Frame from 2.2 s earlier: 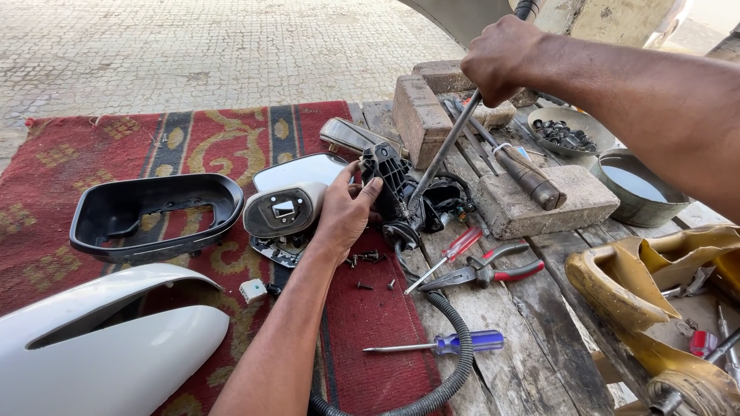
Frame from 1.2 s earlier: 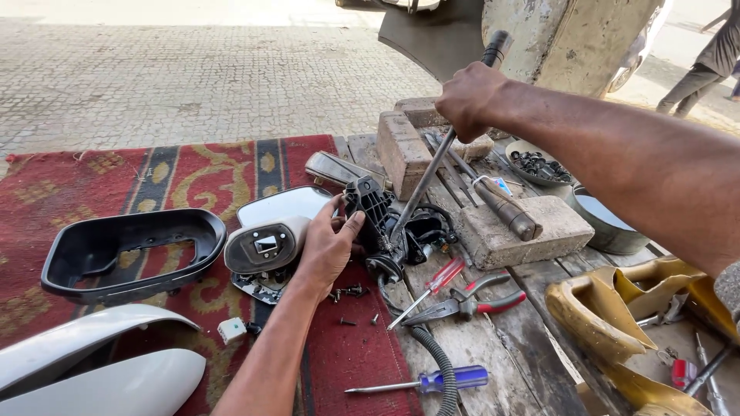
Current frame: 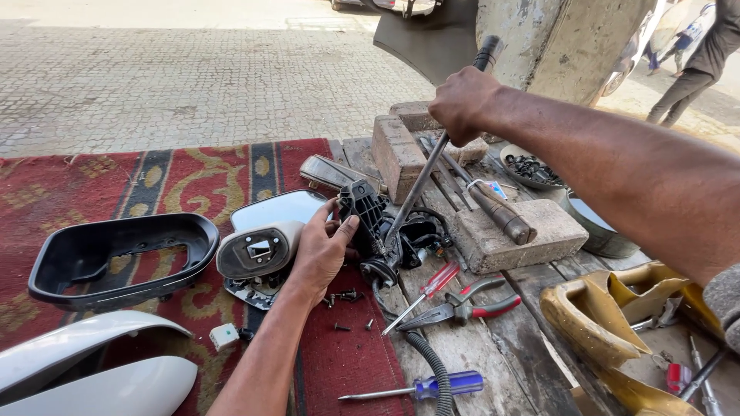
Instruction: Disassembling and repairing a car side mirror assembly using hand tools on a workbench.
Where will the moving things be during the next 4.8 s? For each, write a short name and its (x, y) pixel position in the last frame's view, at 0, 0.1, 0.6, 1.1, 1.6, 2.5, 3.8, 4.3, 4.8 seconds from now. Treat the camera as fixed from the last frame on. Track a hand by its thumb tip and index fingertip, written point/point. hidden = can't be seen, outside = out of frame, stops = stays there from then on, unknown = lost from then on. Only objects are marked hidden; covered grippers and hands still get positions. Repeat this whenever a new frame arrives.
long metal soldering rod with wooden handle: (443, 141) (442, 142) (444, 142) (444, 141) (462, 131) (470, 158) (493, 168) (482, 170) (505, 184)
right hand: (462, 131)/(468, 129) (462, 131)/(469, 129) (461, 132)/(470, 128) (460, 135)/(468, 128) (484, 122)/(492, 126) (489, 155)/(498, 152) (490, 178)/(512, 175) (486, 171)/(499, 178) (444, 275)/(429, 282)

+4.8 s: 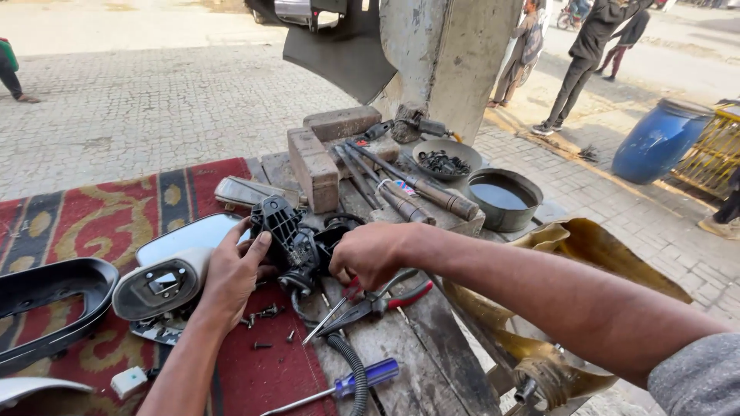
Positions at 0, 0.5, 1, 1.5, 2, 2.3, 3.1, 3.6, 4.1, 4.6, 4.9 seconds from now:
red-handled screwdriver: (345, 299) (384, 189) (508, 167) (522, 186) (456, 140) (353, 182) (310, 204) (307, 204) (305, 205) stops
right hand: (363, 275)/(351, 285) (412, 179)/(396, 186) (519, 168)/(523, 171) (527, 179)/(530, 181) (458, 147)/(465, 140) (357, 187)/(352, 184) (316, 205)/(310, 205) (309, 202)/(307, 201) (307, 207)/(306, 202) stops

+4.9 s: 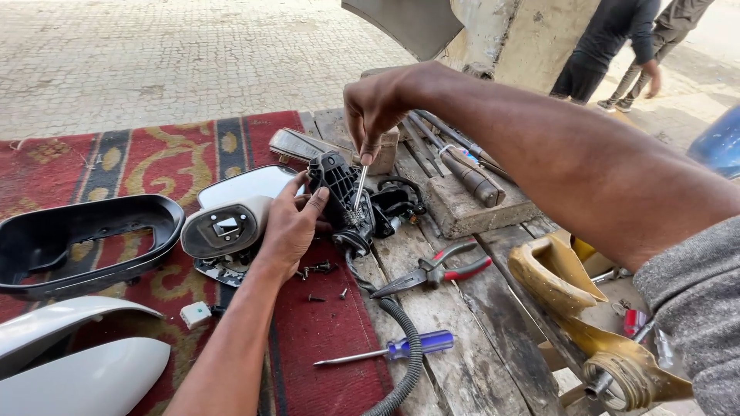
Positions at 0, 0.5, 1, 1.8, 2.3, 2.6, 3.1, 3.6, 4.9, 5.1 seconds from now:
red-handled screwdriver: (365, 166) (368, 166) (369, 166) (374, 163) (375, 163) (373, 162) (375, 163) (379, 161) stops
right hand: (365, 162)/(364, 159) (365, 163)/(364, 157) (365, 165)/(365, 158) (374, 162)/(369, 156) (375, 160)/(369, 155) (372, 159)/(371, 154) (374, 162)/(372, 156) (379, 162)/(375, 155) stops

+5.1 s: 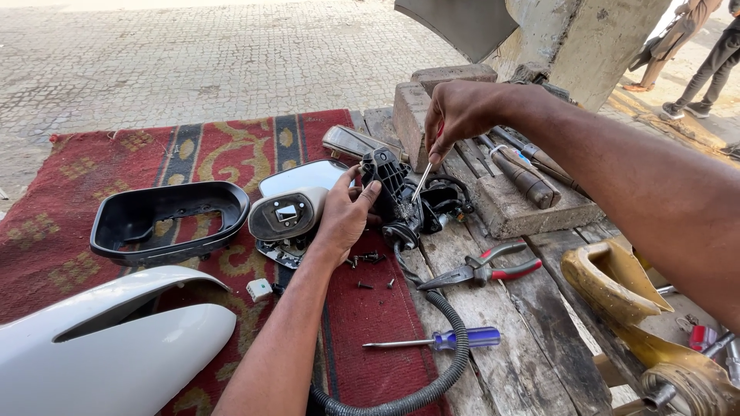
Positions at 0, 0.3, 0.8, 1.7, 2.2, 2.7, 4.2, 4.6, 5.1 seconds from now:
long metal soldering rod with wooden handle: (533, 153) (533, 153) (533, 153) (533, 153) (533, 153) (521, 147) (513, 148) stops
red-handled screwdriver: (431, 162) (431, 161) (436, 168) (459, 244) (461, 251) stops
left hand: (376, 182)/(360, 166) (377, 184)/(360, 167) (377, 183)/(360, 167) (380, 182)/(361, 167) (380, 182)/(360, 167) (380, 180)/(360, 166) (380, 179)/(362, 165) (379, 180)/(359, 164) (399, 172)/(372, 154)
right hand: (433, 163)/(429, 155) (433, 160)/(430, 152) (440, 168)/(435, 159) (460, 242)/(451, 226) (483, 154)/(488, 159) (529, 155)/(535, 159) (517, 156)/(528, 164) stops

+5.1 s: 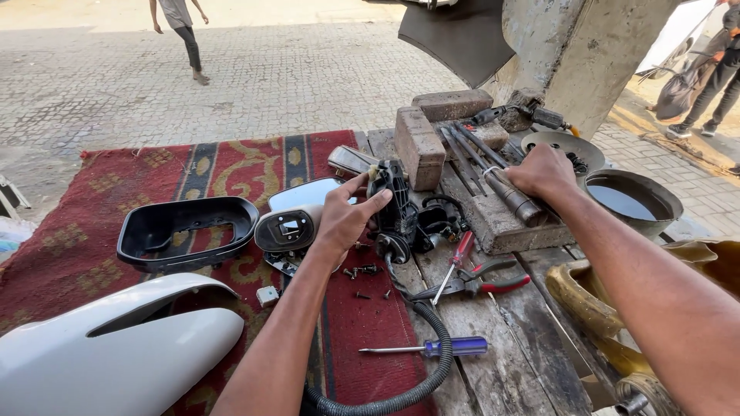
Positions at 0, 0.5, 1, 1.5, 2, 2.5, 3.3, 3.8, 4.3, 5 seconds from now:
long metal soldering rod with wooden handle: (506, 165) (506, 165) (507, 165) (509, 165) (506, 167) (509, 166) (516, 165) (539, 142) (527, 155) (526, 138)
black mirror bracket with corrugated cable: (391, 205) (397, 205) (392, 199) (396, 185) (389, 192) (391, 192) (389, 191) stops
left hand: (396, 190)/(373, 172) (417, 228)/(370, 181) (395, 225)/(362, 170) (411, 207)/(361, 161) (392, 210)/(351, 163) (392, 212)/(355, 163) (392, 212)/(353, 165) (387, 212)/(353, 167) (391, 215)/(361, 167) (392, 215)/(363, 166)
right hand: (514, 174)/(523, 185) (514, 177)/(522, 185) (514, 176)/(520, 185) (505, 176)/(518, 186) (511, 177)/(522, 185) (510, 176)/(520, 176) (514, 172)/(518, 180) (553, 157)/(558, 150) (528, 170)/(556, 169) (535, 144)/(535, 145)

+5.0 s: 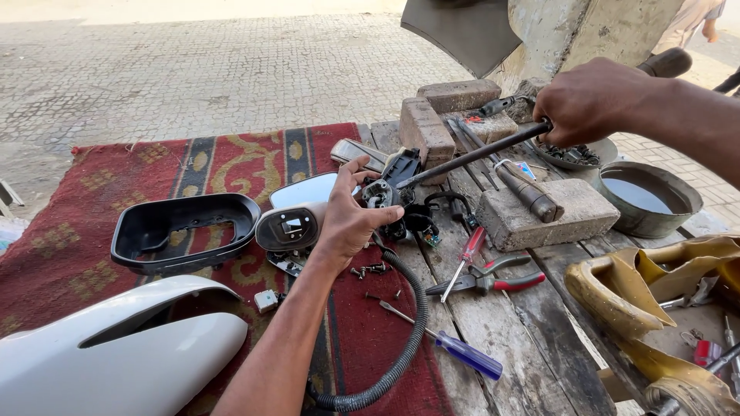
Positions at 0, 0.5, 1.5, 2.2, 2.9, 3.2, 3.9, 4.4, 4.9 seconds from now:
long metal soldering rod with wooden handle: (540, 127) (535, 121) (515, 127) (510, 138) (515, 136) (518, 133) (520, 137) (514, 144) (513, 147)
right hand: (549, 134)/(548, 135) (543, 134)/(540, 126) (544, 131)/(545, 130) (542, 133)/(539, 134) (546, 134)/(538, 135) (547, 131)/(539, 133) (550, 137)/(542, 138) (545, 143)/(540, 142) (544, 147)/(538, 146)

